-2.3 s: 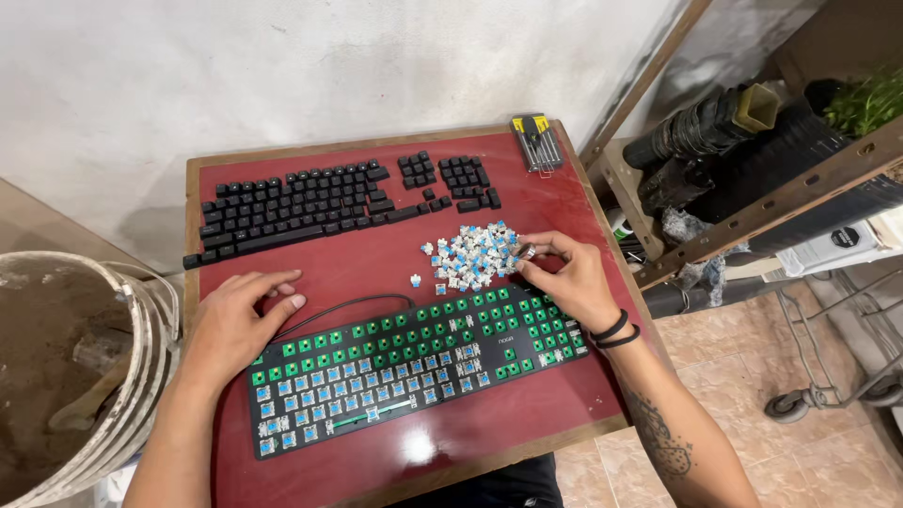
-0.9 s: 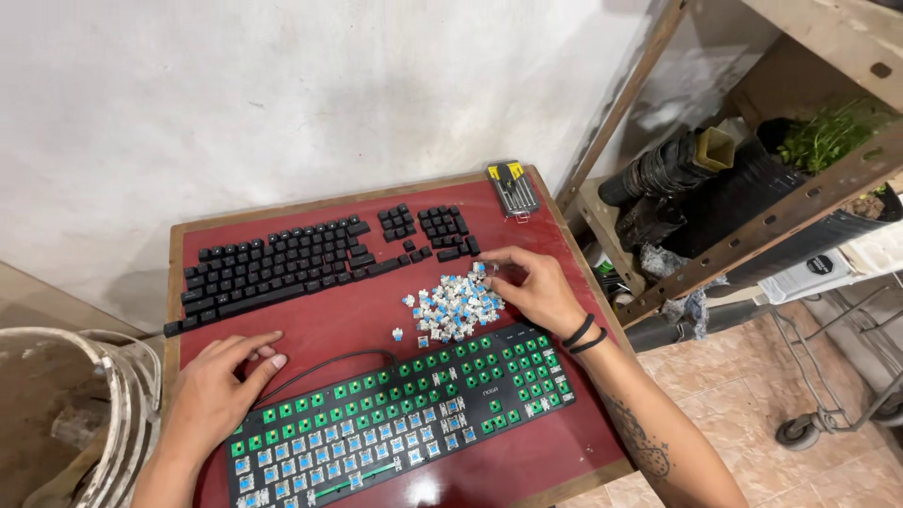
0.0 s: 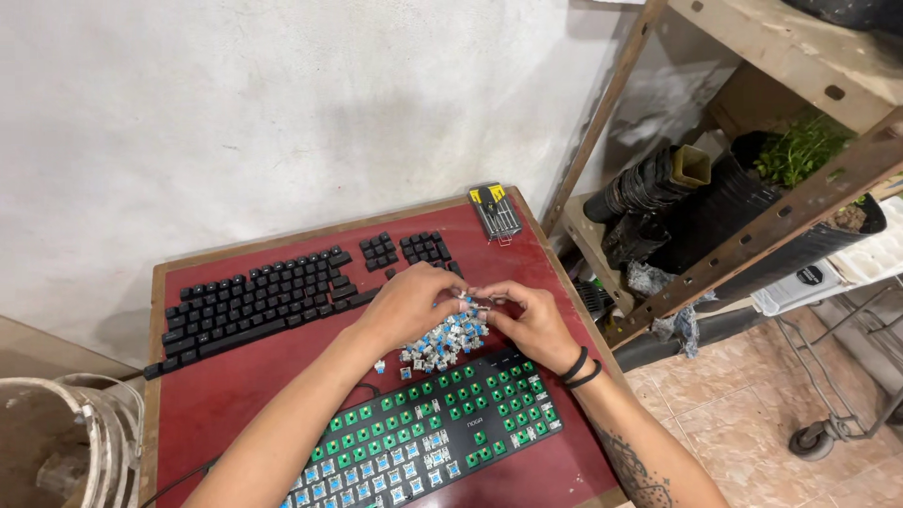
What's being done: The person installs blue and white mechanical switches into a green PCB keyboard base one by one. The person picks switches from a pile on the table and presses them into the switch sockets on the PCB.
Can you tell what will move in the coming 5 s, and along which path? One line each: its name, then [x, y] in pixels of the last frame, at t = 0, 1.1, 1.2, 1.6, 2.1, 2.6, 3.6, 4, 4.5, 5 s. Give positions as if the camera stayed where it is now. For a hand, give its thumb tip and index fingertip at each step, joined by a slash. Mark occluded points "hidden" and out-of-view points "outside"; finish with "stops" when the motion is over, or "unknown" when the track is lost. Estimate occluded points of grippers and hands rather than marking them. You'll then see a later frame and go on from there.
metal switch puller: [481, 299] [497, 289] [491, 290] [428, 339] [321, 451] [308, 472] [306, 472] [346, 444] [449, 331] [442, 330]
blue and white switch: hidden hidden hidden hidden hidden hidden [296, 481] [337, 446] [440, 337] [432, 337]
left hand: [462, 304]/[464, 291] [379, 323]/[387, 309] [343, 338]/[353, 324] [245, 381]/[251, 362] [249, 389]/[253, 374] [251, 391]/[252, 373] [252, 392]/[256, 370] stops
right hand: [475, 316]/[473, 291] [485, 301]/[487, 275] [486, 303]/[486, 276] [426, 357]/[417, 324] [325, 467]/[306, 444] [314, 485]/[303, 469] [315, 489]/[303, 471] [340, 456]/[327, 437] [449, 342]/[441, 314] [434, 341]/[426, 313]

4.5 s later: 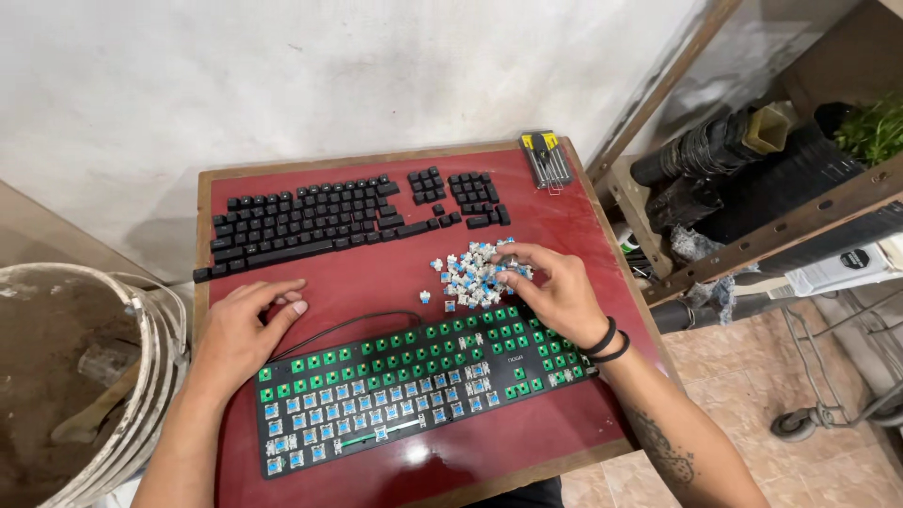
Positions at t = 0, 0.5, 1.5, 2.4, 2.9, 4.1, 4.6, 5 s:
metal switch puller: [502, 267] [494, 265] [372, 373] [344, 390] [355, 376] [501, 263] [512, 254] [535, 245]
left hand: [302, 307]/[306, 284] [301, 306]/[304, 286] [298, 305]/[301, 289] [297, 308]/[298, 288] [299, 309]/[300, 289] [303, 306]/[307, 284] [452, 293]/[454, 272] [494, 301]/[493, 284]
right hand: [501, 277]/[497, 249] [485, 275]/[481, 247] [367, 392]/[355, 365] [347, 400]/[339, 384] [354, 389]/[342, 365] [497, 276]/[496, 245] [506, 267]/[507, 239] [525, 257]/[528, 230]

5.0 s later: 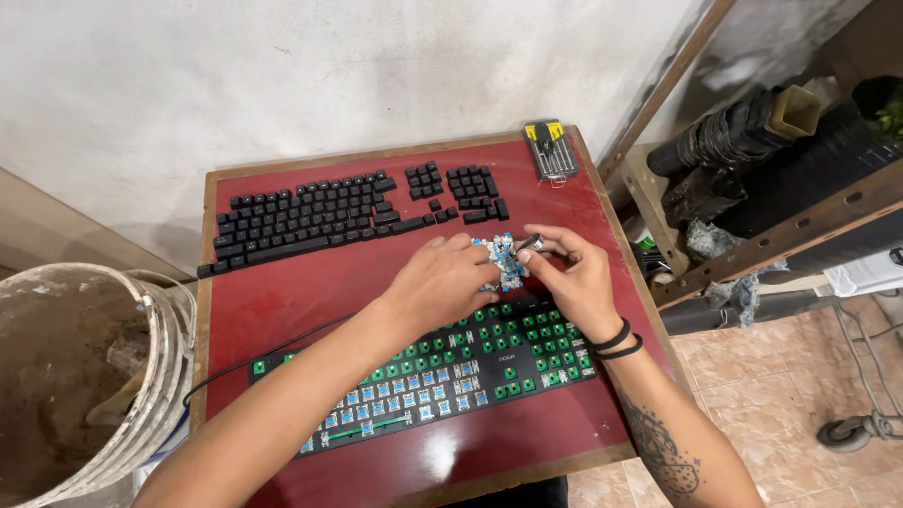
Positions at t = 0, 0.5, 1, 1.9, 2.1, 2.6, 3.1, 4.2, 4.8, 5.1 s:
metal switch puller: [529, 243] [537, 240] [541, 264] [499, 296] [489, 290] [493, 285] [534, 225] [512, 222] stops
pile of blue and white switches: [497, 262] [497, 262] [497, 262] [497, 262] [497, 262] [497, 262] [483, 269] [476, 268] [473, 265] [454, 271]
left hand: [490, 300]/[490, 282] [484, 303]/[486, 283] [480, 298]/[478, 288] [445, 313]/[449, 303] [443, 312]/[446, 303] [450, 309]/[450, 299] [446, 309]/[456, 248] [434, 300]/[457, 245] [433, 296]/[452, 243] [428, 294]/[445, 239]
right hand: [518, 255]/[523, 227] [528, 251]/[532, 222] [533, 275]/[534, 252] [498, 314]/[486, 287] [490, 306]/[478, 283] [494, 300]/[480, 275] [538, 228]/[531, 206] [517, 221]/[505, 204] stops

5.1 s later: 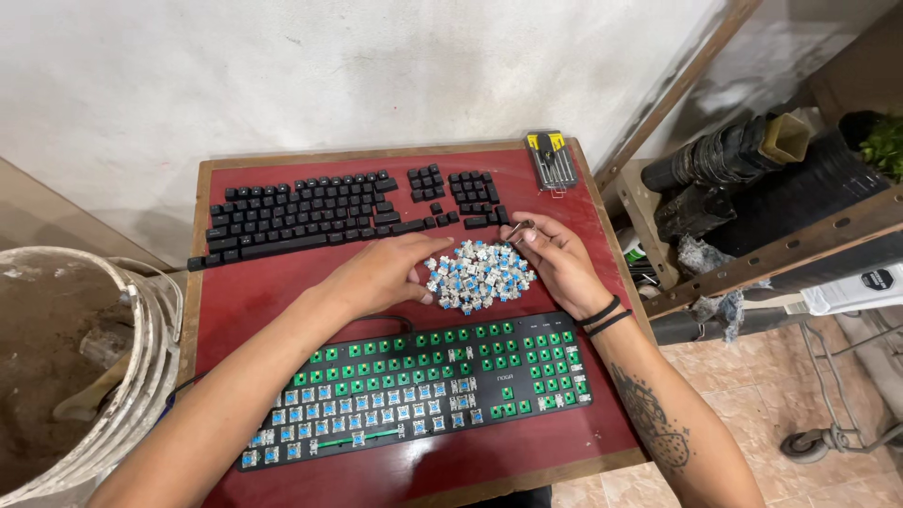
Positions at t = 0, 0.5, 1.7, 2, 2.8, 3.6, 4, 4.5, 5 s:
metal switch puller: [518, 230] [556, 267] [470, 284] [459, 283] [473, 277] [476, 234] [471, 243] [327, 380] [318, 394]
left hand: [429, 299]/[447, 244] [300, 292]/[300, 266] [259, 271]/[273, 277] [284, 256]/[294, 266] [278, 271]/[286, 282] [271, 272]/[280, 281] [281, 275]/[284, 282] [292, 278]/[289, 284] [293, 278]/[292, 284]
right hand: [524, 231]/[513, 212] [562, 270]/[557, 244] [470, 292]/[455, 267] [462, 284]/[448, 263] [474, 278]/[456, 262] [483, 232]/[467, 217] [474, 245]/[461, 224] [325, 402]/[305, 370] [319, 405]/[304, 385]

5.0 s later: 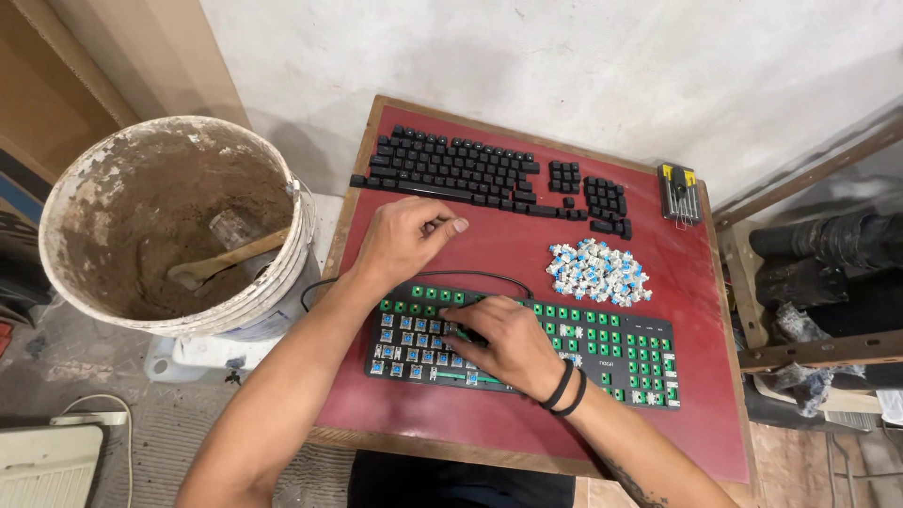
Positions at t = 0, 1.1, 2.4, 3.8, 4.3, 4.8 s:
metal switch puller: [451, 327] [638, 270] [470, 312] [508, 316] [639, 271] [649, 261]
blue and white switch: hidden hidden hidden [499, 315] [624, 272] hidden
left hand: [463, 219]/[454, 224] [451, 219]/[446, 227] [460, 218]/[450, 224] [459, 225]/[452, 225] [453, 223]/[449, 228] [442, 217]/[435, 225]
right hand: [448, 338]/[443, 315] [624, 280]/[634, 251] [466, 324]/[459, 298] [493, 325]/[501, 306] [629, 280]/[642, 256] [641, 272]/[651, 246]

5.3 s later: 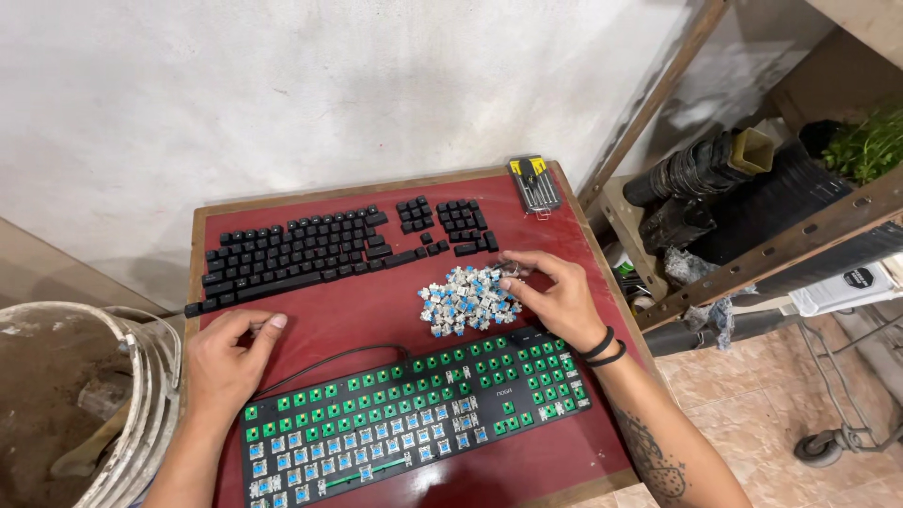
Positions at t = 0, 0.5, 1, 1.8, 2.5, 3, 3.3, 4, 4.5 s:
metal switch puller: [505, 270] [434, 340] [305, 423] [281, 454] [378, 366] [460, 291] [463, 281] [417, 337] [306, 431]
blue and white switch: hidden hidden hidden hidden [365, 373] [448, 295] [452, 286] hidden hidden
right hand: [501, 283]/[501, 251] [428, 356]/[417, 325] [303, 438]/[287, 415] [279, 465]/[272, 449] [371, 382]/[363, 353] [454, 305]/[451, 277] [462, 295]/[459, 263] [420, 353]/[406, 318] [302, 445]/[287, 421]

